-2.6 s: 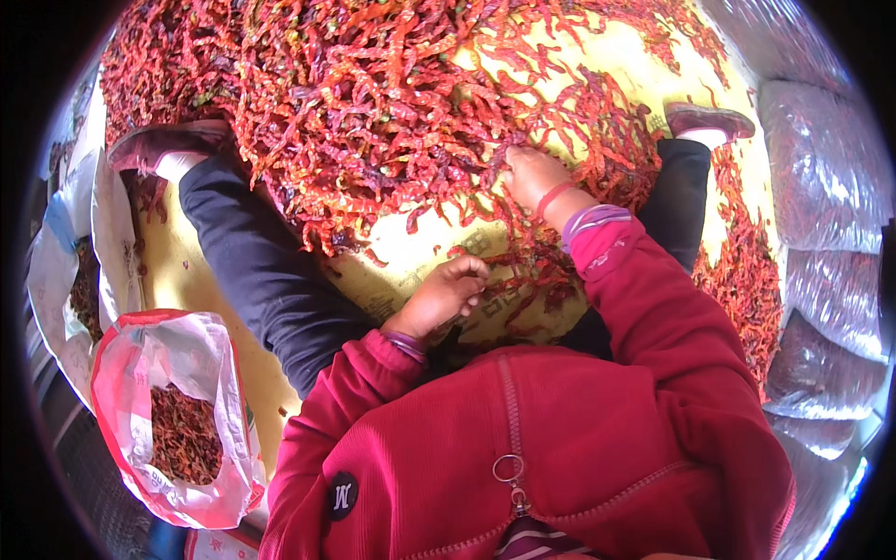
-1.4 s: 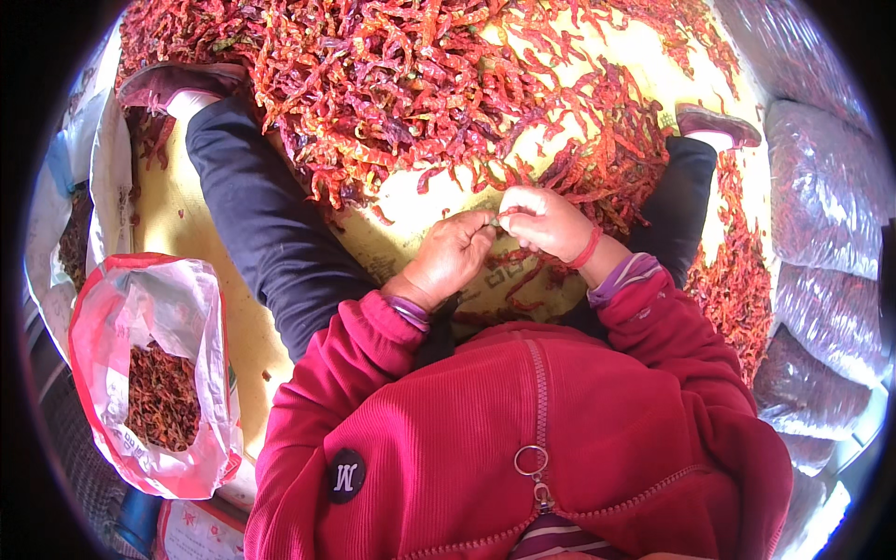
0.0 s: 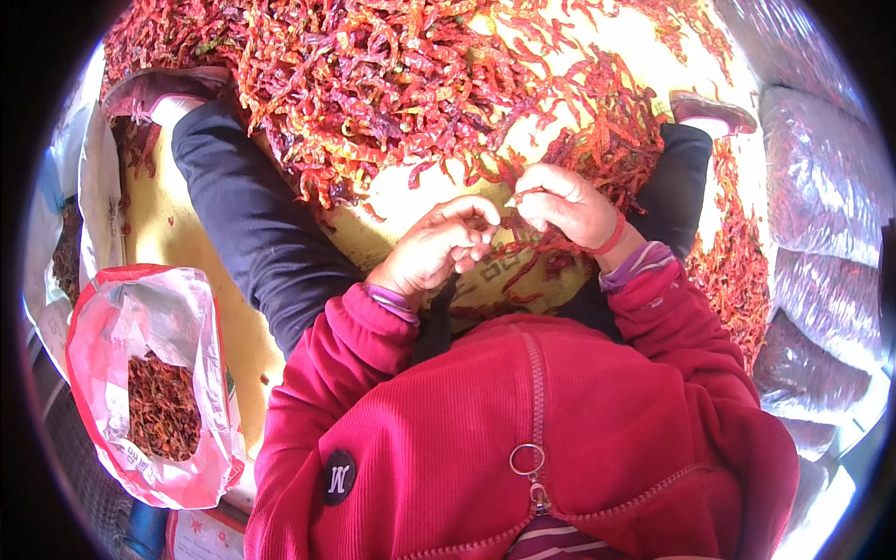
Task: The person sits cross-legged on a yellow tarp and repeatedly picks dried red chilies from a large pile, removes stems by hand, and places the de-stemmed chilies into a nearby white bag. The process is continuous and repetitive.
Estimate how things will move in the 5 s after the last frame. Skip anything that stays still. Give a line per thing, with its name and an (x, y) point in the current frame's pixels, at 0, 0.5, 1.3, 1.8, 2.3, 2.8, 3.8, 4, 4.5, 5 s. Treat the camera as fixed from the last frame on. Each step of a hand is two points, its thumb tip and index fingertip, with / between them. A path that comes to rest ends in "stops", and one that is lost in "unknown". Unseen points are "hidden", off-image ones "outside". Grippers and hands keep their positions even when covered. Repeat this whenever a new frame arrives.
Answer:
small dried red chili: (512, 202) (500, 216) (503, 222) hidden hidden hidden hidden hidden hidden hidden
left hand: (476, 232)/(499, 222) (489, 220)/(501, 226) (461, 198)/(473, 205) (465, 228)/(473, 211) (464, 223)/(471, 210) (469, 228)/(475, 216) (462, 215)/(461, 218) (466, 215)/(463, 221) stops
right hand: (527, 201)/(521, 204) (511, 211)/(511, 216) (525, 229)/(521, 224) (499, 100)/(492, 65) (601, 141)/(601, 140) (567, 128)/(567, 110) (595, 107)/(590, 97) (619, 104)/(620, 99) (573, 122)/(569, 112) (598, 129)/(602, 124)

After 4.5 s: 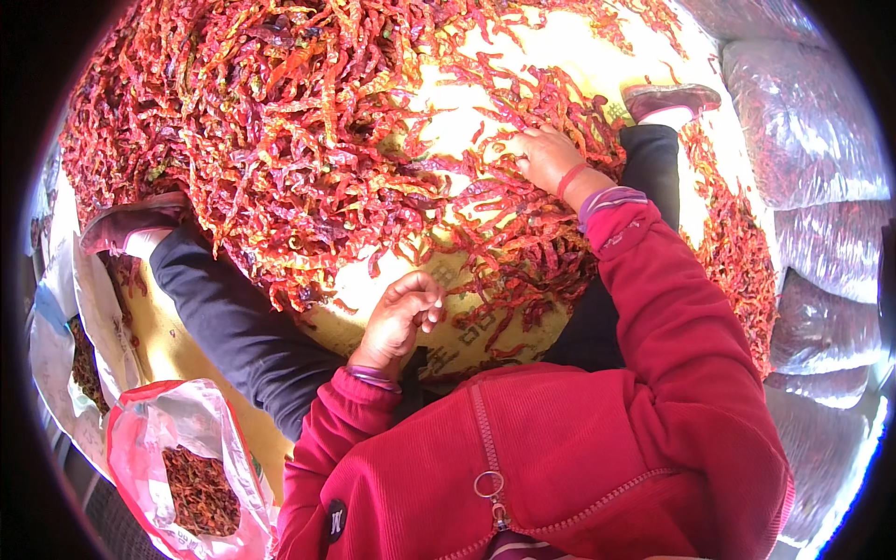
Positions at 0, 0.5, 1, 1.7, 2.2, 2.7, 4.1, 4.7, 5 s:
left hand: (428, 295)/(430, 299) (430, 295)/(431, 299) (435, 296)/(435, 300) (435, 281)/(449, 287) (443, 286)/(447, 288) (452, 292)/(460, 293) (475, 323)/(478, 330) (457, 304)/(454, 307) (459, 312)/(456, 308)
right hand: (521, 157)/(515, 147) (549, 156)/(552, 150) (519, 152)/(516, 146) (470, 282)/(459, 262) (538, 210)/(535, 203) (437, 165)/(432, 146) (424, 221)/(419, 209) (467, 234)/(456, 220) (464, 313)/(441, 286)

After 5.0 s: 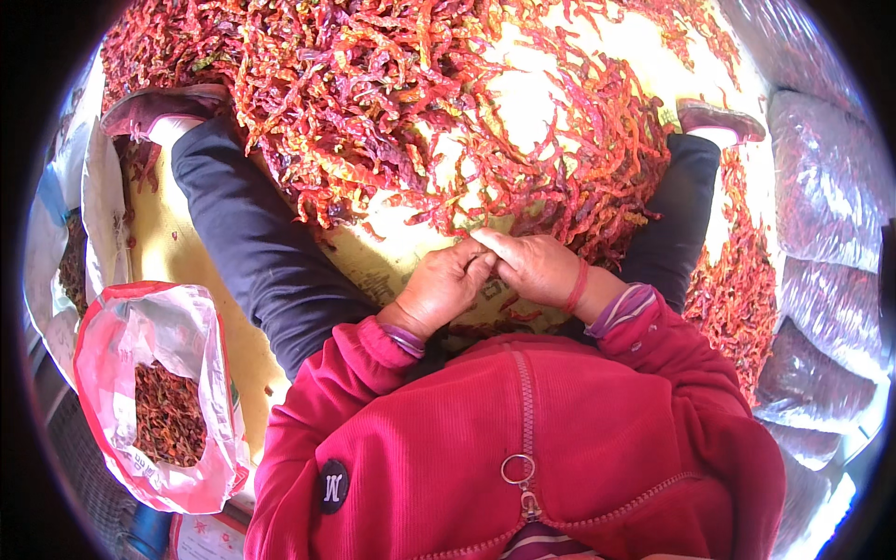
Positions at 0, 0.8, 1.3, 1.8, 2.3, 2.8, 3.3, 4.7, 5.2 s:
bunch of discolored orange-brown chili pieces: hidden hidden hidden hidden hidden hidden hidden (453, 256) (469, 271)
left hand: (492, 260)/(489, 257) (457, 256)/(466, 273) (458, 265)/(475, 275) (484, 296)/(492, 307) (472, 251)/(487, 252) (460, 241)/(472, 261) (474, 253)/(489, 258) (455, 224)/(471, 219) (452, 239)/(468, 239)
right hand: (495, 264)/(479, 231) (513, 219)/(499, 187) (586, 222)/(582, 214) (471, 209)/(472, 204) (479, 266)/(489, 260) (445, 215)/(428, 189) (491, 147)/(487, 134) (483, 234)/(485, 231) (521, 152)/(515, 142)

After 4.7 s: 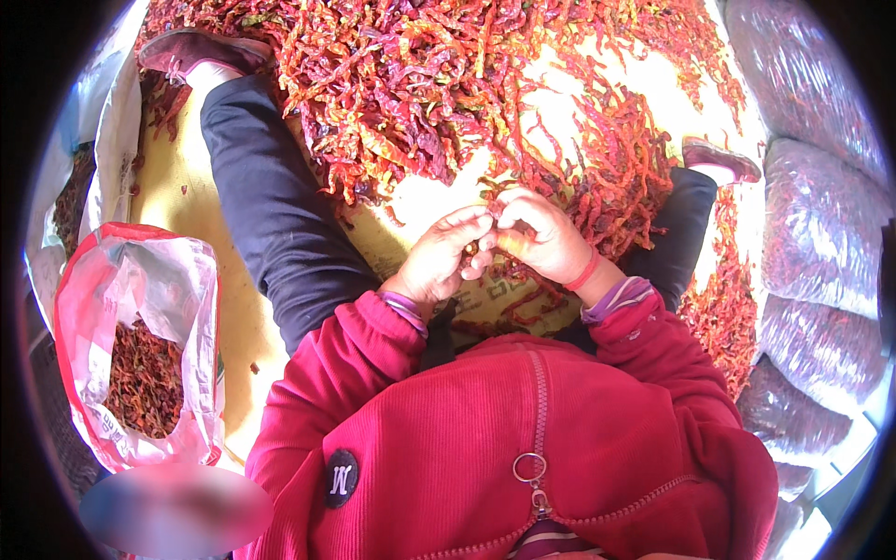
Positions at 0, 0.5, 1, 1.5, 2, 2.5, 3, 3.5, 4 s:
bunch of discolored orange-brown chili pieces: (476, 248) (493, 263) (479, 261) (484, 273) (489, 288) (476, 278) (474, 278) (460, 274) (445, 270)
dark red dried chili: hidden (498, 232) (503, 214) (505, 228) hidden hidden hidden hidden hidden
orange-red dried chili: hidden hidden hidden hidden hidden (525, 190) (504, 223) (502, 220) (567, 206)
left hand: (484, 217)/(497, 215) (480, 230)/(495, 233) (489, 224)/(503, 217) (499, 232)/(508, 237) (511, 260)/(518, 265) (500, 236)/(509, 240) (495, 234)/(505, 226) (484, 216)/(494, 226) (469, 224)/(489, 219)
right hand: (506, 232)/(510, 229) (546, 163)/(542, 154) (510, 219)/(500, 211) (513, 229)/(512, 229) (556, 180)/(542, 170) (538, 191)/(532, 185) (519, 226)/(508, 215) (519, 220)/(517, 221) (582, 190)/(577, 183)

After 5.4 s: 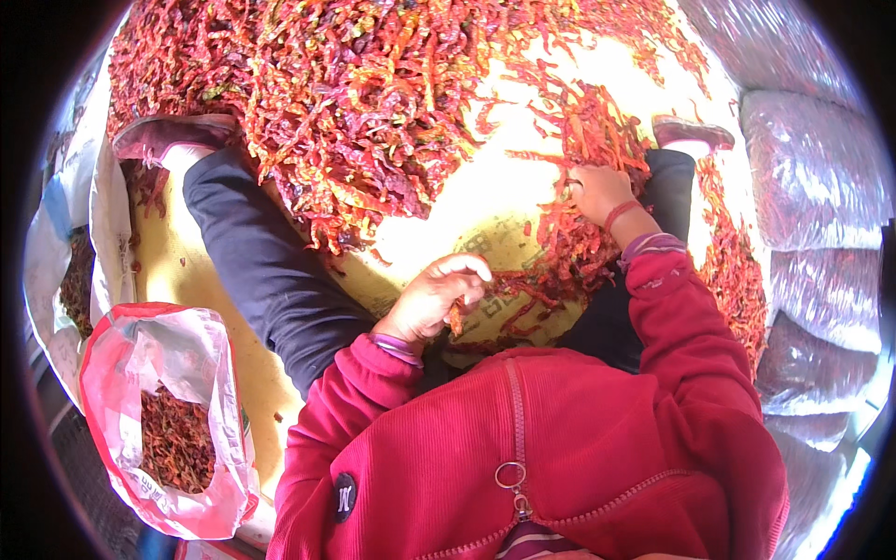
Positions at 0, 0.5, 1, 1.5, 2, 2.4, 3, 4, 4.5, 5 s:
bunch of discolored orange-brown chili pieces: (456, 316) (461, 322) (460, 315) (465, 317) (469, 327) (455, 297) (439, 267) (462, 303) stops
mottled green-brown dried chili: hidden hidden (475, 152) (491, 151) (404, 144) (454, 113) (444, 221) hidden hidden hidden
left hand: (477, 279)/(489, 275) (490, 285)/(497, 281) (487, 279)/(493, 278) (492, 280)/(499, 278) (494, 288)/(500, 286) (469, 258)/(479, 243) (422, 224)/(434, 227) (478, 257)/(475, 287) (489, 264)/(487, 292) (488, 260)/(490, 283)
right hand: (578, 190)/(577, 180) (471, 150)/(465, 128) (512, 154)/(508, 146) (517, 164)/(519, 157) (424, 146)/(410, 127) (449, 137)/(448, 129) (477, 213)/(472, 209) (453, 183)/(439, 160) (460, 172)/(445, 154) (522, 181)/(506, 173)

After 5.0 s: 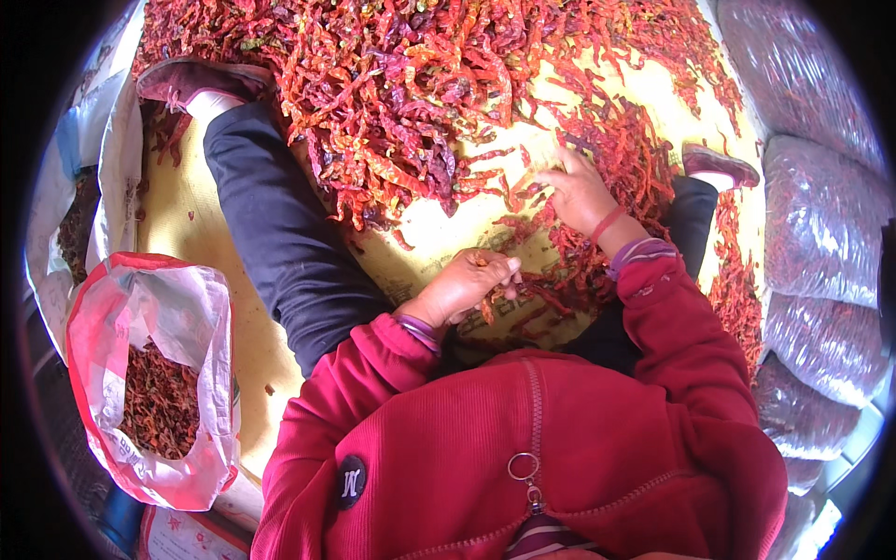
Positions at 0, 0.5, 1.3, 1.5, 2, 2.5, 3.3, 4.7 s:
bunch of discolored orange-brown chili pieces: (490, 298) (499, 294) (488, 279) (487, 279) (479, 272) (482, 291) (482, 289) (479, 281)
pale yellow-brown dried chili: hidden (494, 129) (509, 137) (534, 163) (439, 234) (462, 249) (459, 252) (455, 241)
left hand: (517, 259)/(514, 282) (518, 254)/(521, 277) (502, 231)/(509, 245) (497, 232)/(505, 238) (475, 232)/(490, 238) (499, 263)/(513, 262) (500, 268)/(508, 266) (499, 248)/(504, 251)
right hand: (556, 186)/(542, 176) (511, 160)/(513, 149) (518, 156)/(508, 150) (545, 190)/(531, 171) (503, 277)/(496, 257) (485, 250)/(471, 235) (521, 227)/(524, 226) (554, 189)/(560, 178)

